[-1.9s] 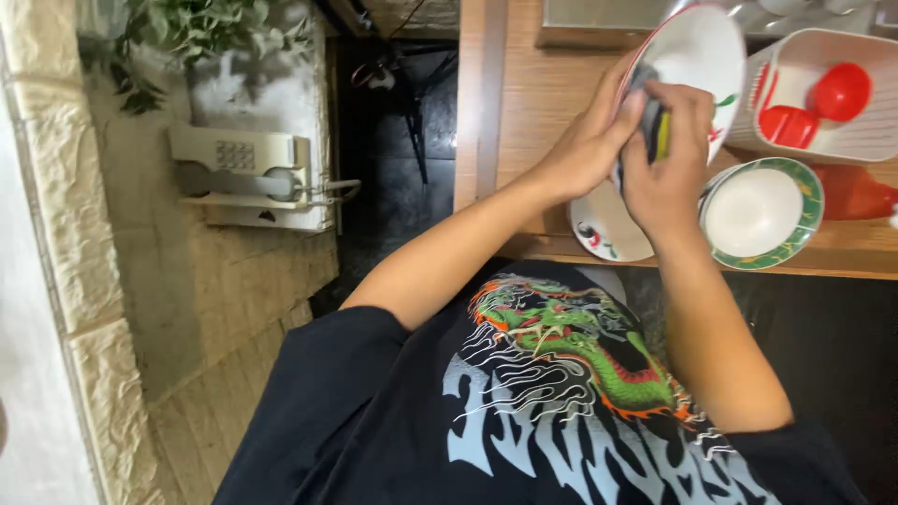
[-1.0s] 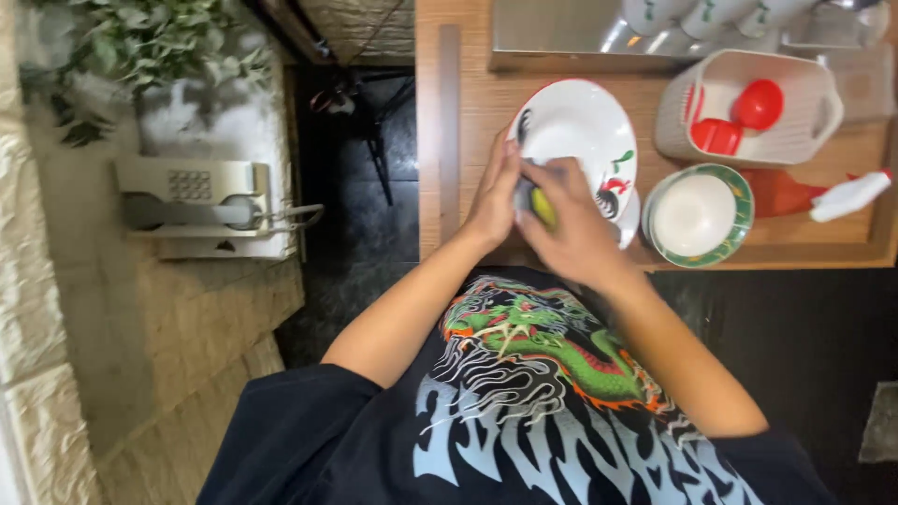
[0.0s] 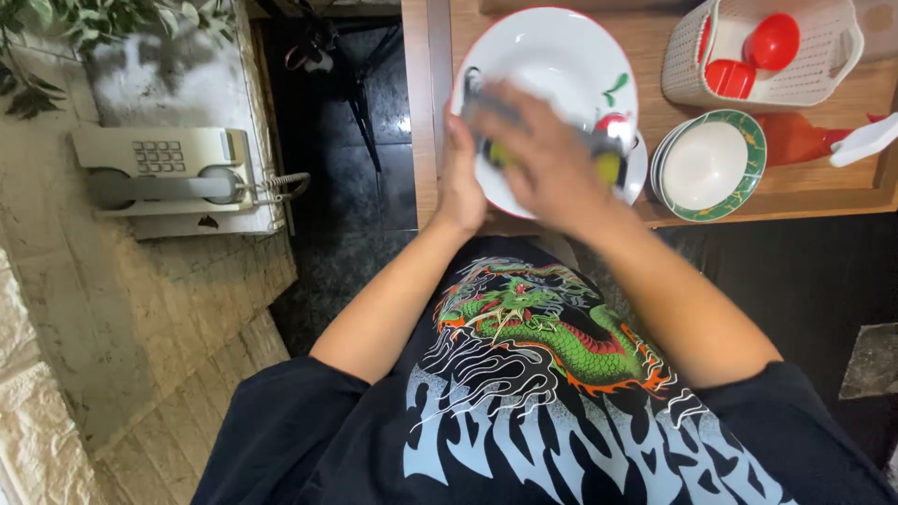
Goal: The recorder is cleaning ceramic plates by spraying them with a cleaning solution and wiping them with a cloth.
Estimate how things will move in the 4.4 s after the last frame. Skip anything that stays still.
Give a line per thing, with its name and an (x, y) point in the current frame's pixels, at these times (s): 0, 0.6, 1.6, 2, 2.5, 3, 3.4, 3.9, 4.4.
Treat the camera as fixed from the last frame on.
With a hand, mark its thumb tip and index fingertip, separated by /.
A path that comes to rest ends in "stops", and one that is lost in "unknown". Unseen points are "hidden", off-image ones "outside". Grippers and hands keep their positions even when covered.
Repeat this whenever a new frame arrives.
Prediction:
white red-rimmed rooster plate: (544, 109) (488, 98) (520, 91) (556, 136) (556, 132) (527, 106) (530, 116) (539, 141) (468, 102)
gray and yellow cloth: (526, 133) (528, 164) (555, 133) (595, 52) (551, 105) (492, 162) (494, 172) (534, 122) (601, 149)
left hand: (446, 123)/(471, 86) (411, 124)/(430, 80) (446, 136)/(453, 79) (482, 146)/(502, 96) (478, 145)/(488, 93) (441, 117)/(460, 83) (453, 129)/(472, 95) (453, 145)/(472, 112) (384, 125)/(413, 98)
right hand: (508, 173)/(477, 121) (535, 205)/(491, 161) (559, 164)/(545, 98) (571, 110)/(555, 36) (543, 126)/(557, 50) (498, 187)/(476, 142) (514, 175)/(491, 128) (523, 166)/(505, 126) (589, 152)/(589, 124)

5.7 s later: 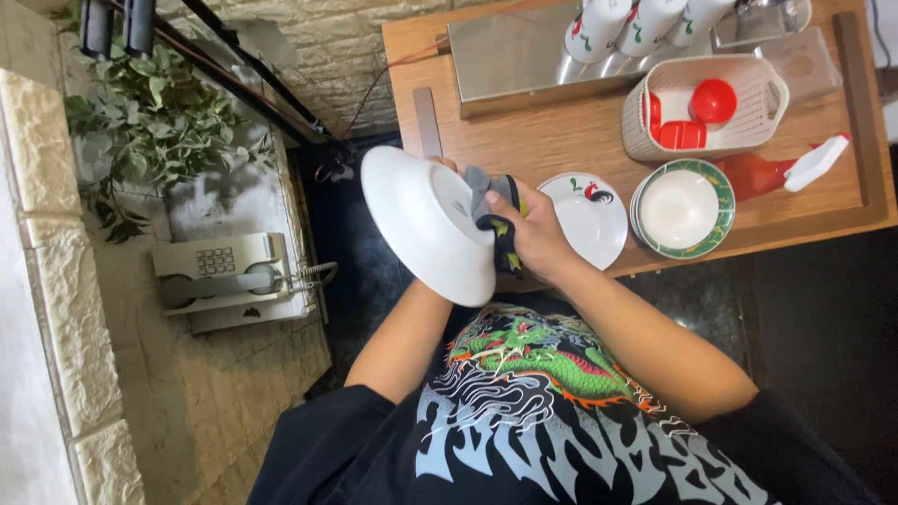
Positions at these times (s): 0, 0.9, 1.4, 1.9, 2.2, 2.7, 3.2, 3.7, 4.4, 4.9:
white red-rimmed rooster plate: (429, 224) (425, 214) (469, 244) (456, 236) (456, 246) (447, 235) (511, 245) (549, 237) (537, 237) (541, 240)
gray and yellow cloth: (497, 217) (497, 267) (486, 223) (487, 256) (514, 246) (573, 220) (704, 147) (572, 144) stops
left hand: (510, 174)/(497, 153) (460, 189)/(486, 196) (514, 245)/(510, 206) (509, 250)/(510, 227) (487, 242)/(495, 221) (479, 235)/(468, 212) (479, 236)/(475, 243) (497, 240)/(493, 250) (497, 247)/(484, 258) (502, 252)/(489, 266)
right hand: (490, 198)/(480, 195) (503, 291)/(473, 275) (489, 219)/(471, 193) (497, 260)/(474, 225) (514, 248)/(504, 211) (578, 199)/(575, 177) (726, 157)/(759, 112) (580, 195)/(582, 167) (571, 203)/(562, 187) (575, 207)/(564, 186)

